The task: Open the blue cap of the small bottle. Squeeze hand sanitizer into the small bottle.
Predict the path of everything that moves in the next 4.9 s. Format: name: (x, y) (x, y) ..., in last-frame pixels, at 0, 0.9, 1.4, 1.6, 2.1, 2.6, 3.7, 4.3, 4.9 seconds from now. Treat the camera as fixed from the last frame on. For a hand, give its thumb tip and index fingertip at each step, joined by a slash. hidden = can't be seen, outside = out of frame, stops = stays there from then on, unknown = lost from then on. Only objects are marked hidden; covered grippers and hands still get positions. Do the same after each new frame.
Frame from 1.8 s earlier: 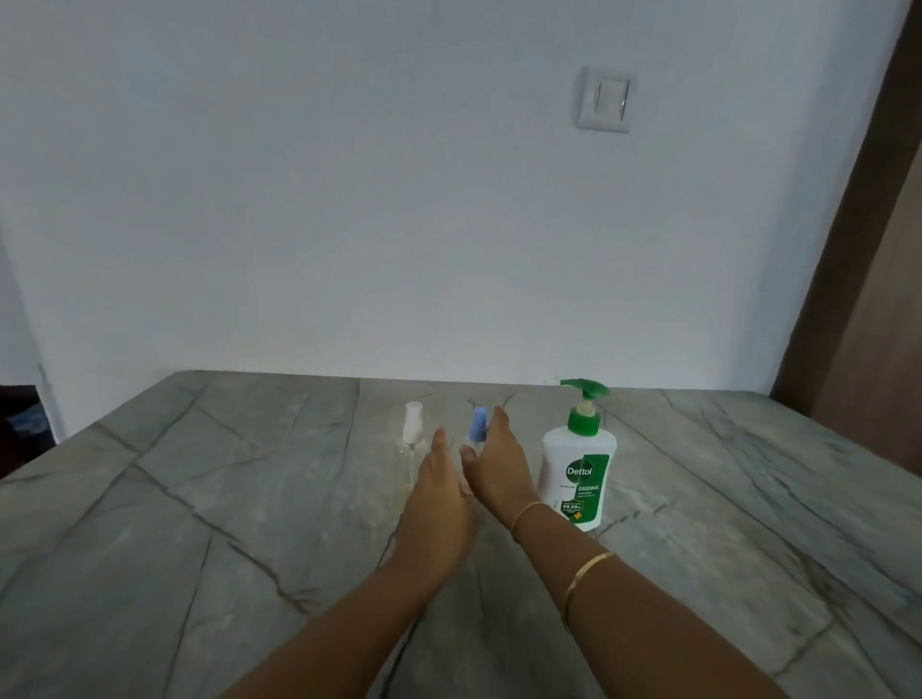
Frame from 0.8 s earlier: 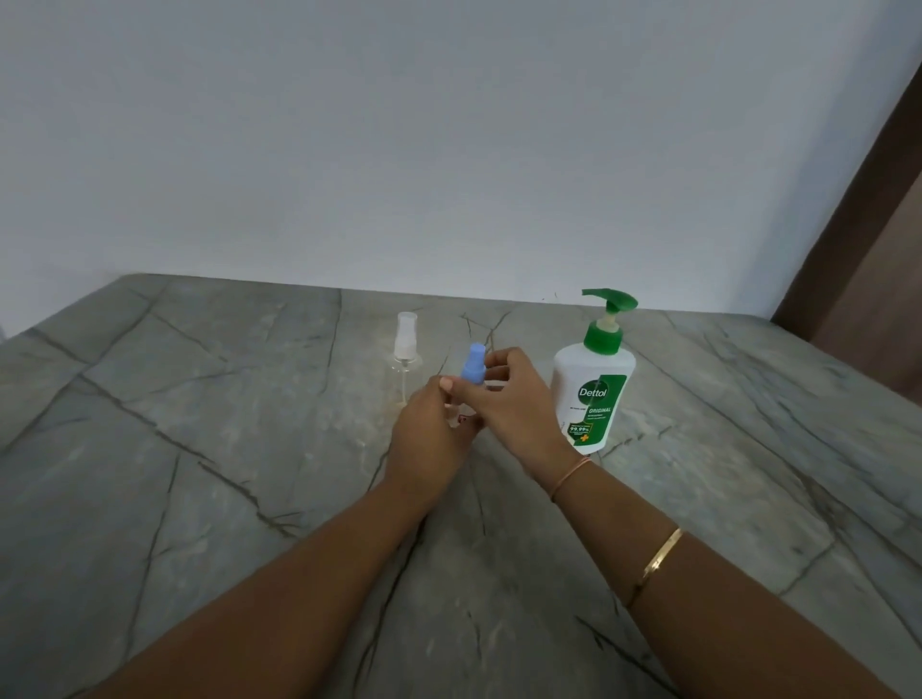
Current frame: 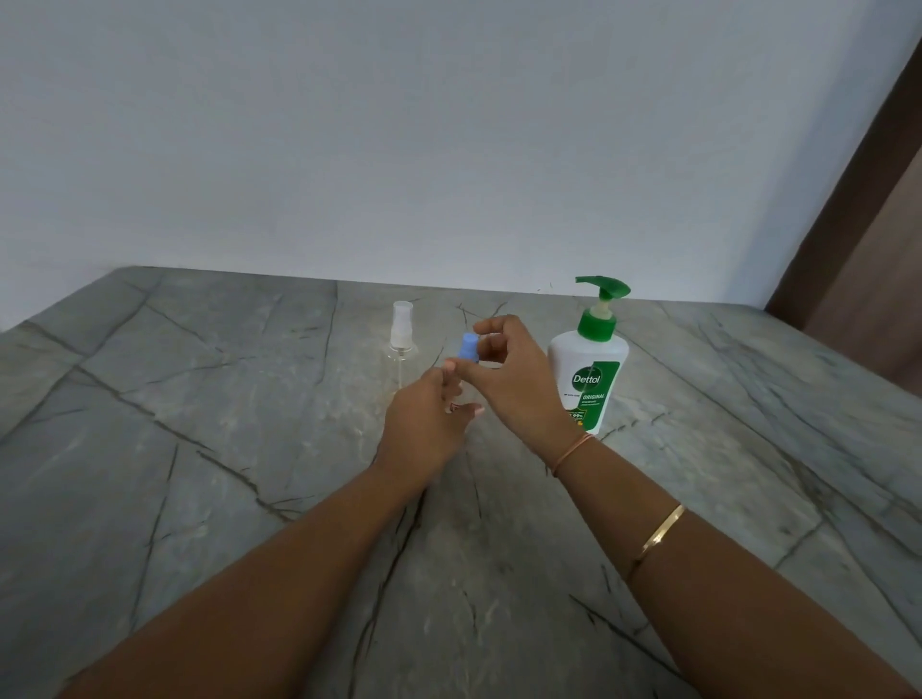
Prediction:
small clear bottle with red-edged sticker: (461, 396) (459, 398) (457, 397) (457, 396) (461, 397) (461, 395) (461, 397) (469, 397) (490, 379)
blue spray cap with dip tube: (470, 349) (469, 345) (467, 347) (473, 342) (485, 333) (620, 418) (602, 492) stops
white Dettol bottle with green pump: (586, 372) (586, 372) (586, 372) (586, 372) (586, 372) (586, 372) (572, 380) (564, 404) (565, 411)
left hand: (479, 392)/(459, 373) (478, 397)/(455, 372) (479, 399)/(457, 375) (480, 398)/(457, 374) (478, 397)/(456, 369) (477, 398)/(457, 371) (478, 401)/(459, 367) (484, 401)/(468, 366) (500, 386)/(481, 346)
right hand: (448, 358)/(475, 326) (457, 351)/(453, 336) (443, 363)/(443, 323) (450, 348)/(466, 344) (464, 336)/(477, 332) (582, 410)/(602, 391) (576, 390)/(572, 355) (575, 413)/(561, 372) (606, 304)/(604, 276)

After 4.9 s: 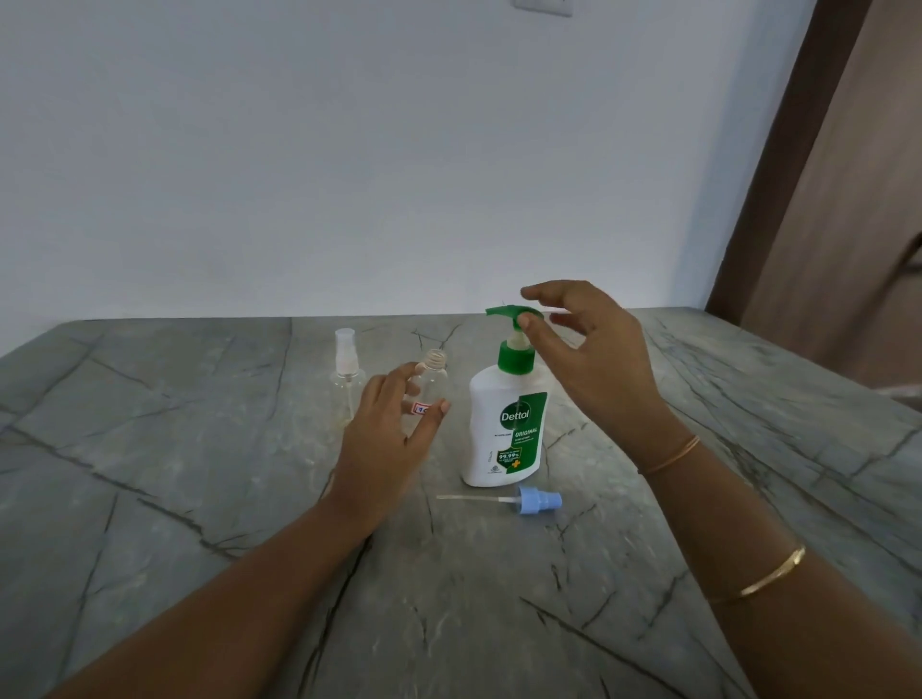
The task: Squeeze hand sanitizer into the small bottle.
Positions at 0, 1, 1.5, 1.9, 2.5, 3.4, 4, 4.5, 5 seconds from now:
small clear bottle with red-edged sticker: (428, 393) (452, 352) (450, 345) stops
left hand: (443, 400)/(422, 363) (478, 364)/(449, 312) (455, 367)/(444, 319) (442, 367)/(423, 314) (441, 368)/(428, 318) (441, 364)/(428, 318) (445, 370)/(435, 322) (444, 366)/(434, 322) (450, 371)/(443, 324)
right hand: (526, 312)/(522, 286) (518, 307)/(490, 293) (520, 320)/(490, 299) (514, 308)/(488, 296) (519, 335)/(506, 332) (527, 339)/(508, 319) (523, 345)/(508, 322) (531, 343)/(510, 324) (529, 335)/(510, 320)

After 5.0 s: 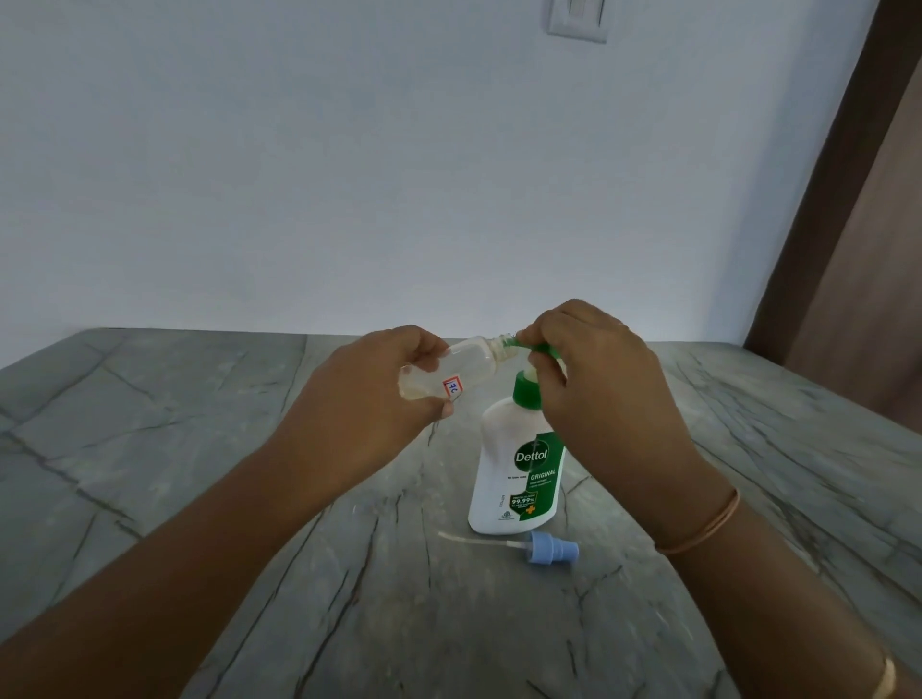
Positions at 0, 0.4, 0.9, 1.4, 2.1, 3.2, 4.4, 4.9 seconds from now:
small clear bottle with red-edged sticker: (452, 370) (451, 372) (454, 371) (455, 374) (457, 377) (456, 373) (463, 382) (463, 387)
left hand: (458, 402)/(454, 349) (455, 403)/(450, 344) (457, 402)/(452, 345) (458, 404)/(453, 350) (460, 406)/(457, 352) (459, 397)/(452, 338) (473, 412)/(453, 355) (477, 420)/(456, 365)
right hand: (550, 366)/(529, 347) (550, 371)/(534, 353) (551, 361)/(529, 343) (546, 362)/(526, 346) (537, 359)/(525, 348) (542, 353)/(528, 347) (544, 347)/(528, 341) (540, 355)/(525, 347)

